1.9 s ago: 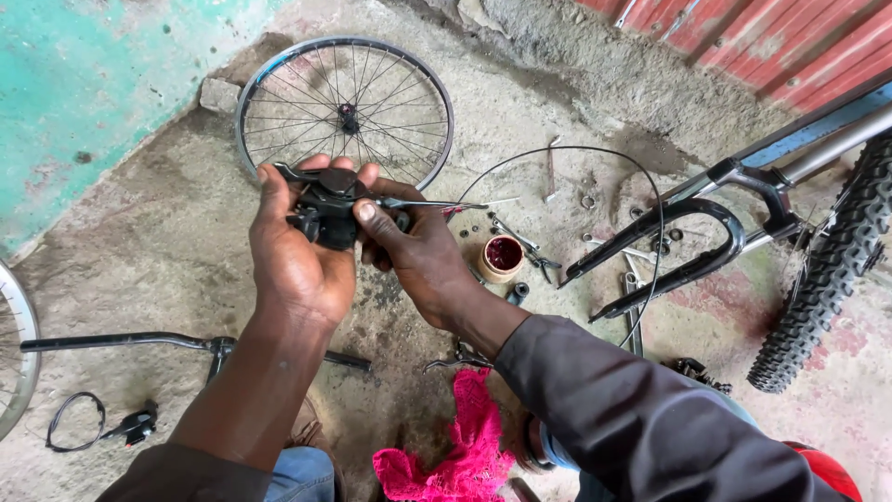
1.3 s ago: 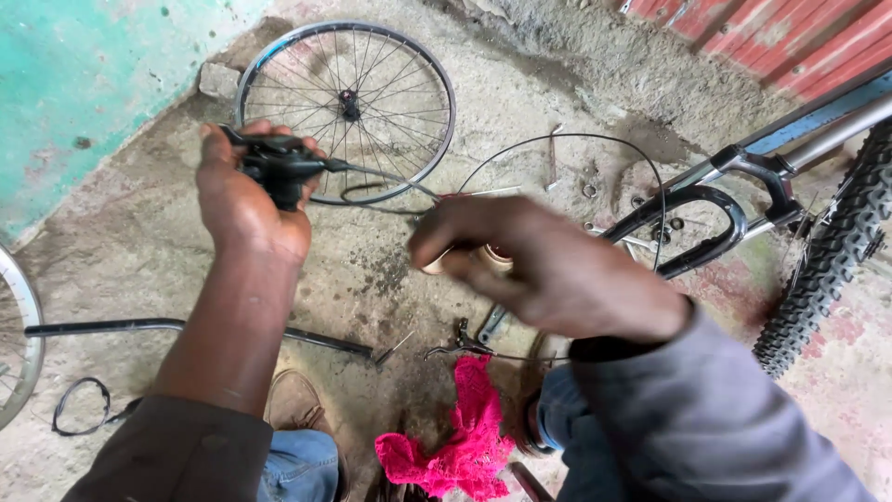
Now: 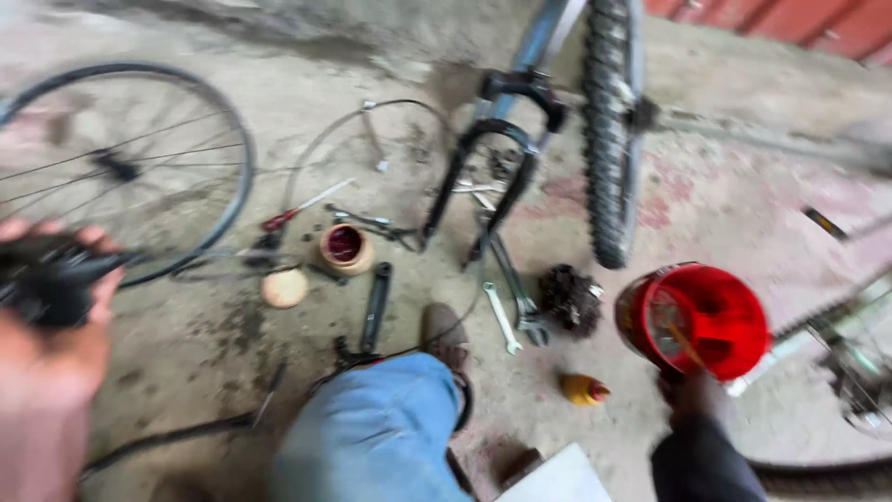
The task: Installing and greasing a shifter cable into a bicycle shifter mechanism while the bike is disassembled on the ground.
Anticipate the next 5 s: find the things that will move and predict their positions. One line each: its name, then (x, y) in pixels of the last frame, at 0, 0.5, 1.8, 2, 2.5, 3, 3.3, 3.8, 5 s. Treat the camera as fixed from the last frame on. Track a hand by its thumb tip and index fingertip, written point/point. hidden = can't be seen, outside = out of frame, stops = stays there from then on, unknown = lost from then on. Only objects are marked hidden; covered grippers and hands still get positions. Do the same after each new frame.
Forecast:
black bicycle shifter with cable: (49, 282) outside outside outside outside outside outside outside (96, 350)
red plastic bucket: (694, 322) (429, 139) (240, 387) stops
yellow toothbrush: (686, 344) (407, 161) (236, 393) (236, 393) (253, 377) (179, 418) (86, 470) outside hidden
left hand: (9, 252)/(21, 230) outside outside outside outside outside outside outside (28, 302)/(71, 303)
right hand: (691, 357)/(699, 348) (518, 142)/(503, 137) (323, 343)/(340, 310) (318, 350)/(317, 339) (334, 346)/(335, 338) (365, 352)/(371, 333) (336, 351)/(338, 344) (241, 347)/(236, 356) (135, 321)/(134, 308)

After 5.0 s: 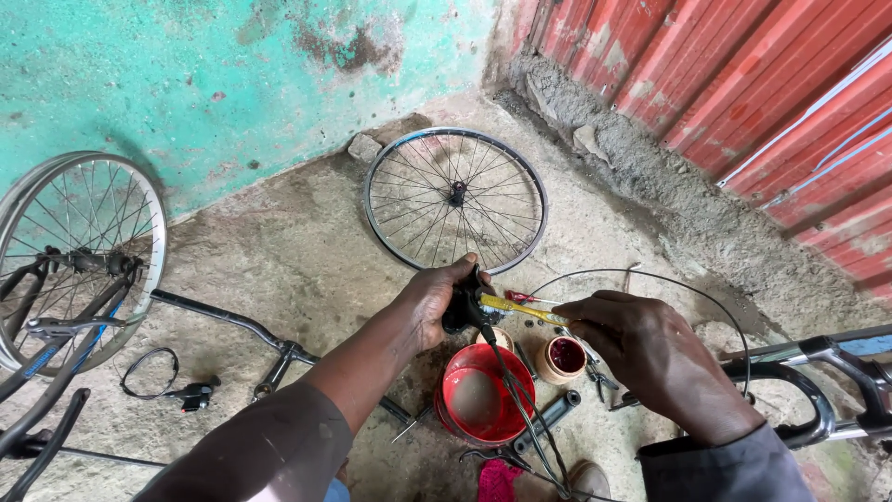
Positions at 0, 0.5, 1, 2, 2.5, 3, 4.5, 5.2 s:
yellow toothbrush: (530, 311) (526, 304) (514, 286) (519, 304) hidden hidden (488, 313) (493, 314)
left hand: (470, 256)/(481, 271) (470, 255)/(475, 283) (452, 253)/(452, 277) (455, 258)/(449, 268) (479, 264)/(471, 275) (481, 272)/(471, 281) (472, 272)/(470, 283) (471, 275)/(471, 290)
right hand: (573, 330)/(564, 319) (566, 335)/(552, 318) (563, 320)/(549, 308) (572, 332)/(559, 321) (510, 401)/(508, 400) (509, 448)/(516, 426) (583, 326)/(571, 317) (580, 323)/(575, 318)

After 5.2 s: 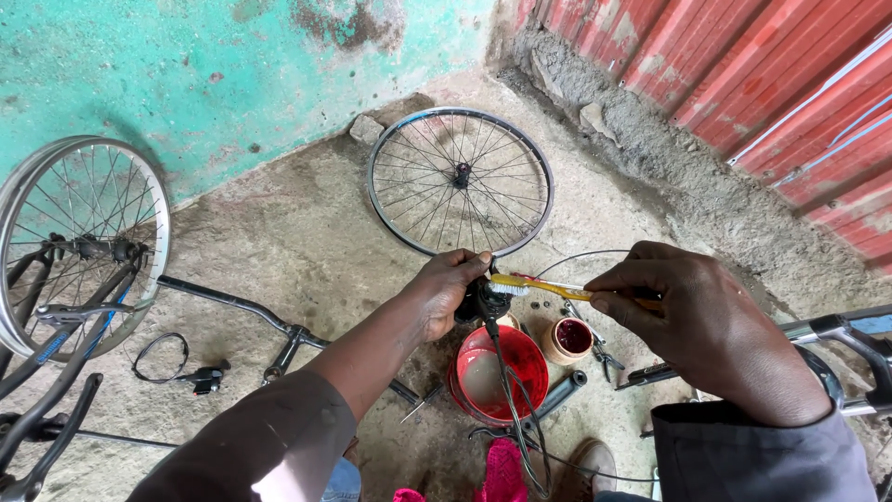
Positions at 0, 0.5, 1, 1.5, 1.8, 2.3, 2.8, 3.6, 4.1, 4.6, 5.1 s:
black bicycle shifter with cable: (485, 300) (481, 303) (480, 304) (481, 297) (484, 291) (482, 283) (485, 284) (494, 288) (494, 285) (489, 265) (490, 275)
yellow toothbrush: (552, 287) (555, 297) (552, 298) (549, 293) (563, 275) (539, 284) (551, 278) (557, 273) (555, 283) (606, 259) (498, 385)
left hand: (487, 256)/(487, 271) (485, 263)/(486, 275) (484, 263)/(486, 274) (488, 253)/(487, 263) (490, 247)/(486, 254) (482, 235)/(478, 243) (484, 232)/(480, 239) (500, 241)/(493, 247) (501, 239)/(495, 243) (491, 224)/(486, 231) (498, 226)/(491, 236)
right hand: (604, 303)/(598, 298) (593, 311)/(590, 292) (595, 313)/(580, 293) (613, 304)/(595, 292) (634, 293)/(613, 280) (597, 301)/(581, 289) (616, 297)/(594, 283) (624, 295)/(597, 278) (626, 299)/(597, 283) (666, 284)/(649, 274) (514, 394)/(509, 380)

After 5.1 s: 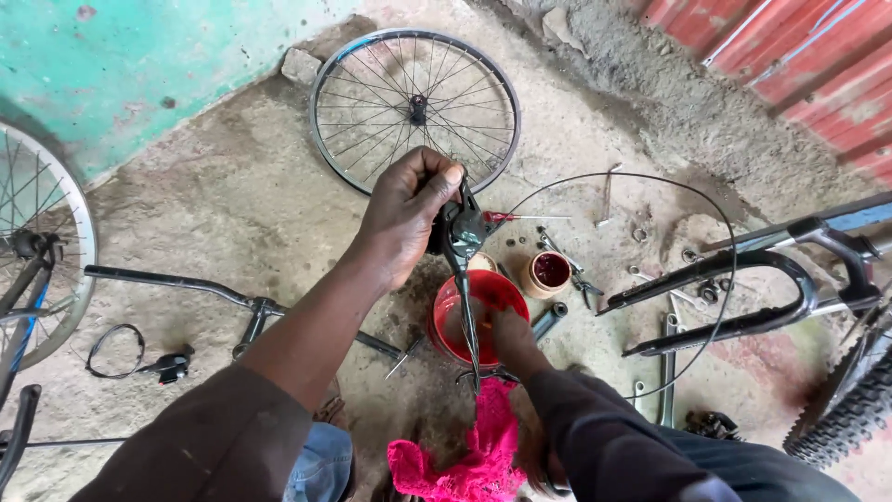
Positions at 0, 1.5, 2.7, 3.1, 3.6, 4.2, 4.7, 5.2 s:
black bicycle shifter with cable: (460, 229) (459, 243) (456, 262) stops
yellow toothbrush: (482, 325) (570, 244) (527, 259) (524, 263) (529, 265) stops
left hand: (462, 169)/(456, 183) (447, 194)/(448, 209) (453, 219)/(457, 230) (453, 230)/(460, 246) (455, 234)/(459, 251) (457, 235)/(462, 249) (459, 222)/(451, 235) (465, 223)/(455, 234)
right hand: (499, 332)/(492, 318) (663, 262)/(620, 251) (599, 263)/(576, 253) (597, 265)/(572, 257) (603, 266)/(579, 262) (604, 271)/(576, 265) (608, 271)/(584, 266) (610, 273)/(585, 268)

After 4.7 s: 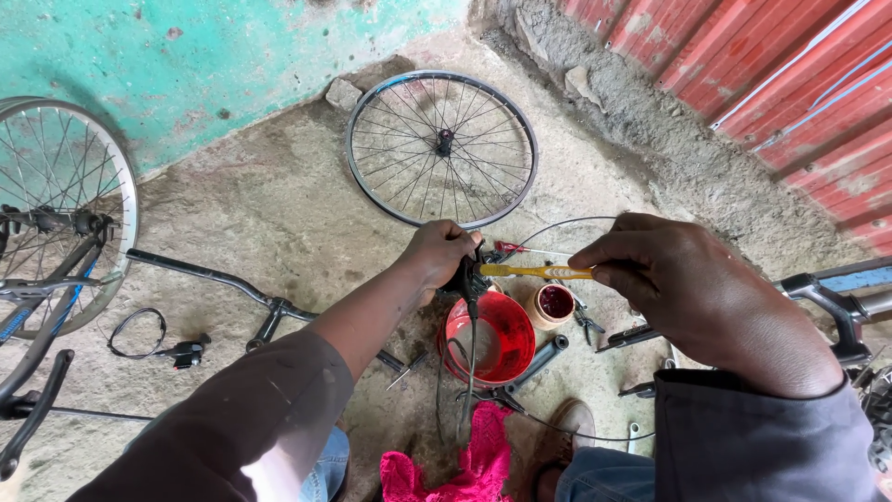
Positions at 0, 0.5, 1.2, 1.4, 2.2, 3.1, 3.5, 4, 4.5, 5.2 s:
black bicycle shifter with cable: (468, 278) (471, 277) (473, 280) (473, 281) (479, 273) (484, 265) (487, 258) (485, 258) (467, 205) (341, 189)
yellow toothbrush: (541, 272) (540, 272) (540, 272) (539, 273) (547, 269) (558, 253) (619, 242) (518, 340) (521, 353) (521, 353)
left hand: (477, 237)/(469, 249) (482, 238)/(473, 247) (487, 242)/(476, 250) (487, 242)/(478, 250) (488, 234)/(482, 245) (489, 217)/(487, 231) (491, 212)/(490, 219) (488, 200)/(493, 207) (446, 134)/(466, 158) (272, 156)/(307, 161)
right hand: (606, 276)/(585, 271) (607, 277)/(586, 273) (603, 276)/(583, 273) (604, 278)/(583, 274) (606, 275)/(585, 268) (621, 258)/(601, 251) (665, 251)/(652, 244) (537, 333)/(532, 325) (557, 292)/(536, 273) (517, 366)/(525, 392)

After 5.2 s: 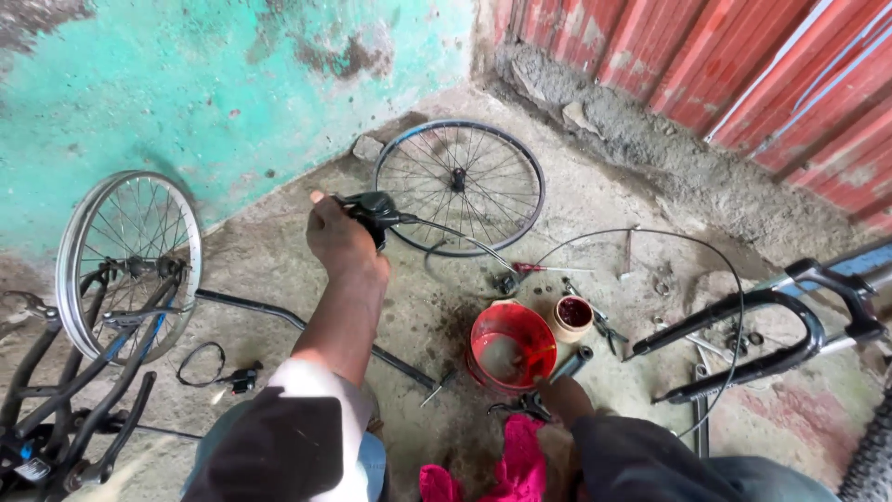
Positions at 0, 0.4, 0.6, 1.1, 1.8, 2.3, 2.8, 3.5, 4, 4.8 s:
black bicycle shifter with cable: (371, 215) (424, 231) (426, 221) (448, 226) (474, 242) (513, 242) (545, 230) (537, 230) (532, 234) (525, 235)
left hand: (318, 192)/(344, 195) (381, 202)/(401, 211) (391, 199)/(414, 203) (417, 173)/(443, 190) (443, 189)/(458, 213) (412, 171)/(481, 188) (517, 231)/(513, 221) (509, 232)/(503, 205) (510, 244)/(515, 202) (493, 206)/(515, 221)
right hand: (541, 376)/(552, 402) (552, 372)/(551, 398) (543, 371)/(537, 396) (533, 378)/(531, 400) (521, 252)/(516, 252) (502, 266)/(512, 225) (524, 256)/(541, 214) (519, 247)/(537, 221) (520, 257)/(533, 228) (512, 256)/(531, 226)

